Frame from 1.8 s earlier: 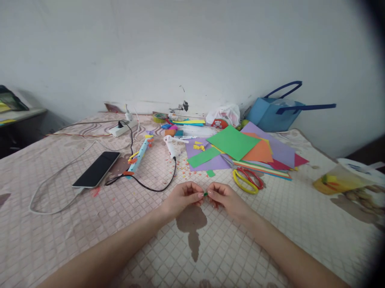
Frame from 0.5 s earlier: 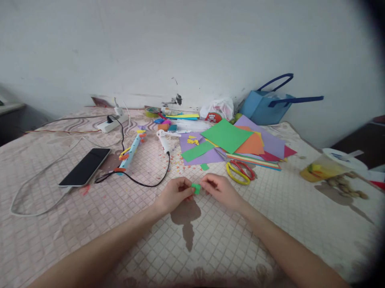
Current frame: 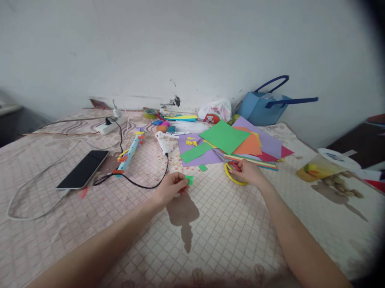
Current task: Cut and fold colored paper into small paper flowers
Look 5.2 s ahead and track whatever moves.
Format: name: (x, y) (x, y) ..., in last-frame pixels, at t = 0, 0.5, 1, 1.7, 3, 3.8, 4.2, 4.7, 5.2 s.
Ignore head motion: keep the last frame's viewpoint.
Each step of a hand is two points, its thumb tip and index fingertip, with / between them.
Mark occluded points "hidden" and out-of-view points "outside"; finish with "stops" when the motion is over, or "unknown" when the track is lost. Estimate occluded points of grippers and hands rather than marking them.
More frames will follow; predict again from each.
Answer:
small green paper piece: (189, 180) (186, 168) (179, 165) stops
scissors with yellow and red handles: (229, 164) (226, 166) (199, 188) (199, 189) (200, 189) stops
left hand: (191, 181)/(186, 184) (188, 168)/(183, 172) (180, 163)/(177, 168) stops
right hand: (229, 171)/(237, 170) (221, 177)/(222, 171) (195, 200)/(202, 199) (197, 200)/(204, 201) (200, 199)/(202, 199) (201, 199)/(205, 200) (203, 202)/(205, 201) stops

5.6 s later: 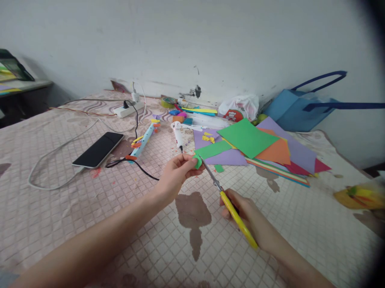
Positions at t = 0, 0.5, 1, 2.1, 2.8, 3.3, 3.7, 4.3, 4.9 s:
small green paper piece: (198, 162) (202, 167) (209, 177) (210, 179) (201, 169) (199, 165) stops
scissors with yellow and red handles: (224, 197) (227, 189) (234, 179) (233, 181) (228, 193) (224, 196) stops
left hand: (199, 159)/(196, 164) (204, 164)/(199, 167) (211, 178)/(207, 178) (212, 178)/(205, 181) (205, 167)/(200, 170) (202, 164)/(198, 168) stops
right hand: (220, 207)/(223, 209) (230, 198)/(221, 203) (218, 193)/(221, 191) (224, 192)/(222, 194) (224, 202)/(224, 206) (219, 205)/(224, 209) stops

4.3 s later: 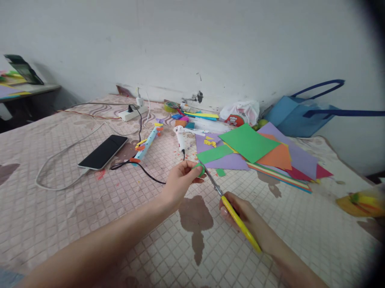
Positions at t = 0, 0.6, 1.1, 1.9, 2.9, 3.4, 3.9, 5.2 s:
small green paper piece: (201, 170) (201, 170) (201, 170) (201, 170) (217, 191) (217, 190) (218, 194) (205, 173)
scissors with yellow and red handles: (224, 200) (224, 200) (225, 200) (224, 199) (242, 181) (240, 181) (241, 182) (228, 199)
left hand: (204, 167)/(200, 171) (203, 167)/(200, 171) (204, 167)/(199, 171) (204, 167)/(200, 171) (221, 193)/(215, 194) (218, 187)/(214, 192) (212, 194)/(224, 186) (209, 171)/(201, 175)
right hand: (216, 210)/(225, 214) (219, 209)/(224, 215) (220, 209)/(224, 215) (216, 209)/(226, 214) (225, 193)/(228, 189) (223, 195)/(226, 191) (224, 198)/(228, 194) (224, 210)/(228, 212)

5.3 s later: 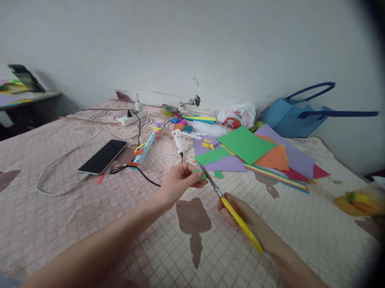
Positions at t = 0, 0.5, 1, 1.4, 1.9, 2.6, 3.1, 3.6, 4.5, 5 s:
small green paper piece: (202, 174) (202, 175) (201, 174) (201, 175) (201, 175) (202, 176) (214, 196) (215, 194) (210, 187) (202, 169)
scissors with yellow and red handles: (224, 201) (224, 203) (224, 202) (224, 202) (225, 202) (225, 197) (236, 182) (233, 184) (236, 185) (229, 193)
left hand: (205, 173)/(198, 177) (206, 173)/(198, 176) (206, 173)/(198, 176) (206, 173)/(197, 176) (207, 173)/(198, 177) (206, 175)/(199, 178) (209, 182)/(210, 189) (217, 197)/(216, 199) (213, 188)/(206, 191) (202, 169)/(196, 172)
right hand: (220, 211)/(226, 214) (218, 212)/(223, 214) (219, 212)/(225, 216) (219, 212)/(225, 216) (218, 213)/(225, 215) (217, 207)/(223, 210) (220, 198)/(224, 195) (222, 196)/(223, 200) (224, 193)/(224, 197) unknown

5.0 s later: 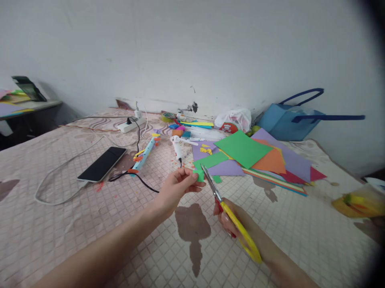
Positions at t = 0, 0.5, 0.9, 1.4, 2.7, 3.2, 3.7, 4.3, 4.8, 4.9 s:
scissors with yellow and red handles: (227, 198) (219, 206) (219, 207) (220, 206) (220, 207) (220, 207) (223, 202) (223, 207) stops

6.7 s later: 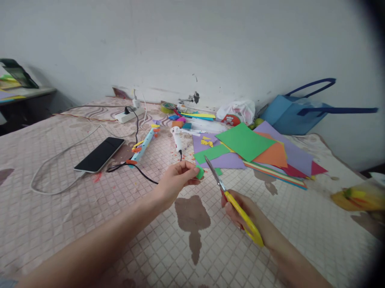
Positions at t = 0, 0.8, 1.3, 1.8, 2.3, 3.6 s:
small green paper piece: (200, 173) (215, 192) (202, 171) (197, 164) (197, 165) (187, 164)
scissors with yellow and red handles: (227, 195) (233, 181) (228, 189) (218, 197) (218, 197) (242, 179)
left hand: (201, 170)/(197, 174) (215, 187)/(211, 193) (204, 171)/(199, 175) (198, 166)/(195, 170) (198, 166)/(194, 171) (189, 165)/(185, 166)
right hand: (219, 205)/(227, 209) (217, 197)/(222, 194) (222, 195)/(218, 200) (213, 204)/(214, 210) (210, 204)/(215, 209) (234, 186)/(242, 191)

